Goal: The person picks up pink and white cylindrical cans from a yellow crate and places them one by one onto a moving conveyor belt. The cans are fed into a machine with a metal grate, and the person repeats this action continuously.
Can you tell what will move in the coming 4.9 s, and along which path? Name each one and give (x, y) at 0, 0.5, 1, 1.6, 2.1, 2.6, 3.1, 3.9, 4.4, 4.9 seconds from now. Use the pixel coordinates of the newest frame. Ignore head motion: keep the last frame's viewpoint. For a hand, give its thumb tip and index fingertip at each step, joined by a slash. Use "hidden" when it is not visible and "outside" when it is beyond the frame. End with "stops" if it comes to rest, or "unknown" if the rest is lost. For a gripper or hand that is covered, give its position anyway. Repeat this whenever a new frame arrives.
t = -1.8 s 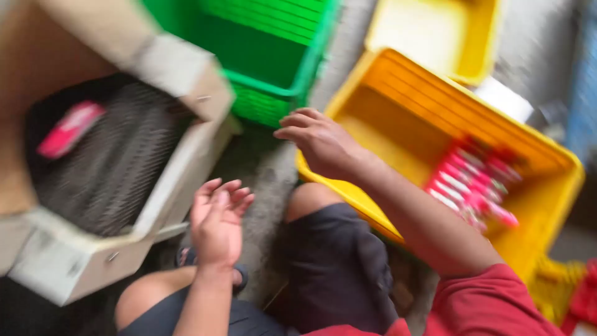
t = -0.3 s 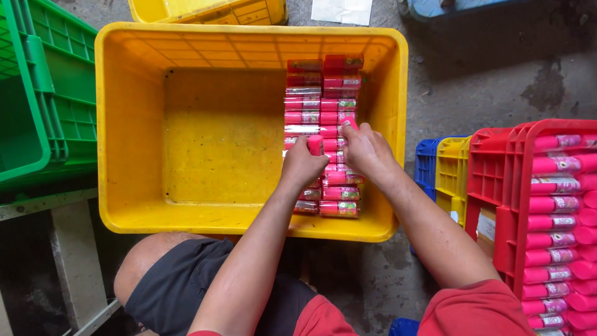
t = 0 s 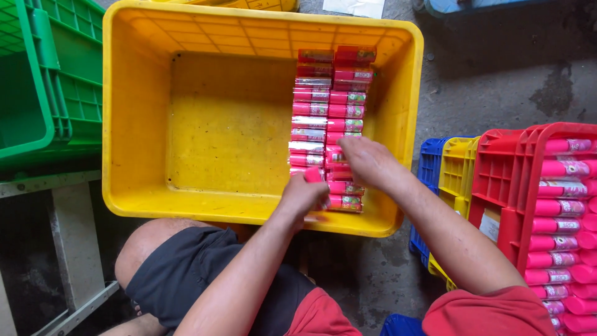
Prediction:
bunch of pink cans: (314, 176) (319, 187) (321, 175) (327, 170) (294, 172) outside outside outside outside outside
left hand: (328, 196)/(327, 193) (333, 185)/(319, 186) (323, 179)/(308, 174) (328, 183)/(322, 174) (297, 181)/(298, 172) outside/(2, 281) outside outside outside outside
right hand: (358, 163)/(344, 152) (340, 207)/(323, 162) (330, 196)/(342, 138) (322, 194)/(333, 146) (297, 193)/(301, 137) (22, 306)/outside outside outside outside outside

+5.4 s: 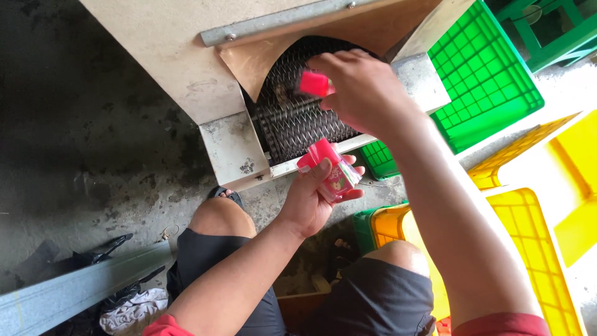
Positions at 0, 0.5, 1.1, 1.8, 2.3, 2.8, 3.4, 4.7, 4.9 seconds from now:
pink and white can: (315, 84) (319, 54) hidden hidden hidden hidden hidden hidden hidden
pink and white can: hidden (346, 146) (338, 82) (325, 42) hidden hidden hidden hidden hidden
pink and white can: hidden hidden hidden (353, 108) (319, 52) (319, 52) hidden hidden hidden
pink and white can: hidden hidden hidden (324, 169) (340, 166) (334, 110) (324, 50) hidden hidden
left hand: (323, 164)/(335, 148) (343, 166)/(352, 152) (349, 179)/(333, 137) (344, 167)/(329, 151) (341, 167)/(342, 147) (343, 165)/(334, 145) (379, 193)/(377, 175) (385, 320)/(384, 298) (399, 319)/(391, 304)
right hand: (328, 105)/(316, 65) (344, 168)/(335, 123) (360, 110)/(348, 70) (361, 127)/(358, 102) (350, 166)/(349, 124) (348, 121)/(342, 97) (445, 205)/(443, 194) (404, 334)/(425, 308) (400, 332)/(423, 307)

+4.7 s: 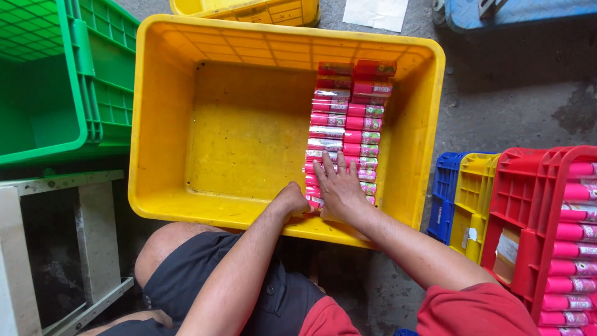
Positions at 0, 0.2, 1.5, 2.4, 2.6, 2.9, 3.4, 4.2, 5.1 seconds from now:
bunch of pink cans: (315, 193) (312, 183) (300, 167) (297, 157) (276, 156) (148, 194) outside outside outside
left hand: (312, 215)/(300, 195) (316, 200)/(308, 191) (301, 165)/(295, 172) (304, 155)/(300, 151) (282, 154)/(279, 142) (124, 210)/(144, 166) outside outside outside
right hand: (325, 209)/(316, 164) (322, 212)/(315, 164) (318, 189)/(305, 141) (307, 193)/(307, 146) (279, 194)/(287, 143) (167, 215)/(158, 153) outside outside outside

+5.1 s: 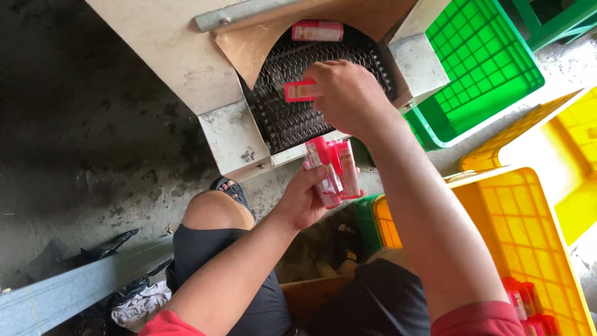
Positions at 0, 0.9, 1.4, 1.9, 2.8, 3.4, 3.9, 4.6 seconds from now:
bunch of pink cans: (333, 170) (322, 173) (325, 174) (322, 178) (316, 173) hidden hidden hidden
pink and white can: (303, 91) (290, 31) hidden hidden hidden hidden hidden hidden
pink and white can: hidden (350, 110) (332, 66) (325, 31) hidden hidden hidden hidden
pink and white can: hidden hidden hidden (332, 150) (303, 64) (303, 64) hidden hidden
pink and white can: hidden hidden hidden hidden (329, 154) (326, 82) (329, 46) hidden
pink and white can: hidden hidden hidden hidden hidden (344, 182) (341, 160) (341, 107)
left hand: (323, 172)/(338, 153) (327, 171)/(330, 148) (330, 177)/(334, 148) (324, 157)/(337, 144) (326, 166)/(324, 149) (345, 186)/(342, 160) (342, 179)/(330, 146) (349, 176)/(324, 145)
right hand: (324, 105)/(312, 80) (357, 137)/(354, 75) (350, 102)/(343, 76) (331, 165)/(324, 137) (326, 193)/(328, 125) (346, 84)/(332, 68) (338, 198)/(345, 137) (356, 120)/(347, 101)

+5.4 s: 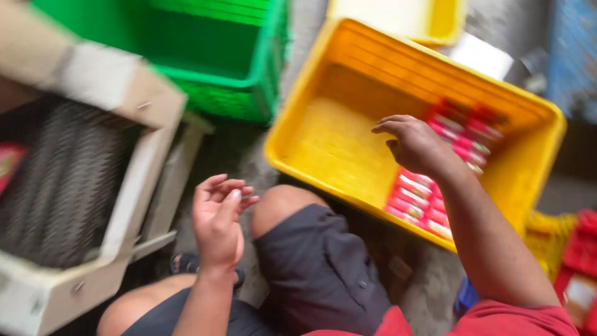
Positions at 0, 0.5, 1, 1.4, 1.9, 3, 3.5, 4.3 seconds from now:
bunch of pink cans: hidden (424, 154) (421, 151) (413, 154) (410, 156) (306, 147) (143, 274) (105, 330)
left hand: (235, 192)/(221, 177) (424, 186)/(400, 176) (425, 162)/(404, 168) (405, 166)/(394, 168) (396, 162)/(402, 161) (294, 147)/(295, 133) (137, 277)/(153, 248) (102, 332)/(119, 300)
right hand: (391, 145)/(380, 134) (454, 174)/(451, 157) (413, 144)/(423, 126) (414, 140)/(419, 130) (409, 166)/(410, 148) (319, 151)/(313, 116) (158, 267)/(109, 224) (32, 245)/outside

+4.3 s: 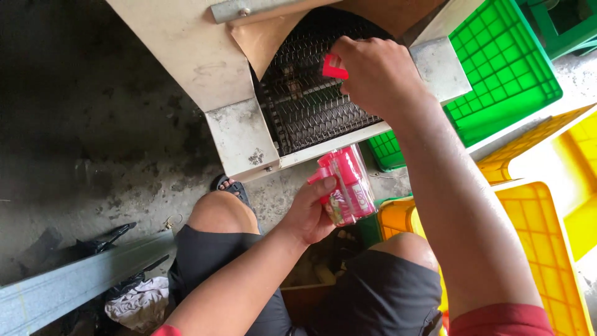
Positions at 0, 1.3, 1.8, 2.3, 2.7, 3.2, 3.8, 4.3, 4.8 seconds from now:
bunch of pink cans: (344, 186) (336, 172) (335, 178) (347, 183) (340, 177) (346, 186) (336, 174) hidden hidden
pink and white can: hidden (323, 87) (308, 53) (308, 53) hidden hidden hidden hidden hidden
pink and white can: hidden hidden (355, 141) (346, 80) (354, 57) (354, 57) hidden hidden hidden
pink and white can: hidden hidden hidden hidden hidden (354, 96) (332, 73) (332, 73) hidden
pink and white can: hidden hidden hidden hidden hidden hidden (350, 161) (361, 127) (352, 70)
pink and white can: hidden hidden hidden hidden hidden hidden hidden (331, 181) (348, 178)
left hand: (331, 183)/(344, 174) (327, 175)/(336, 159) (334, 165)/(341, 151) (338, 166)/(350, 156) (331, 161)/(347, 157) (351, 176)/(354, 163) (355, 171)/(338, 141) (347, 167)/(326, 141) (354, 185)/(337, 154)
right hand: (351, 88)/(344, 60) (346, 113)/(345, 88) (349, 170)/(343, 127) (365, 91)/(352, 65) (352, 197)/(335, 139) (365, 124)/(361, 76) (352, 194)/(351, 135) (372, 150)/(370, 125) (371, 108)/(363, 83)

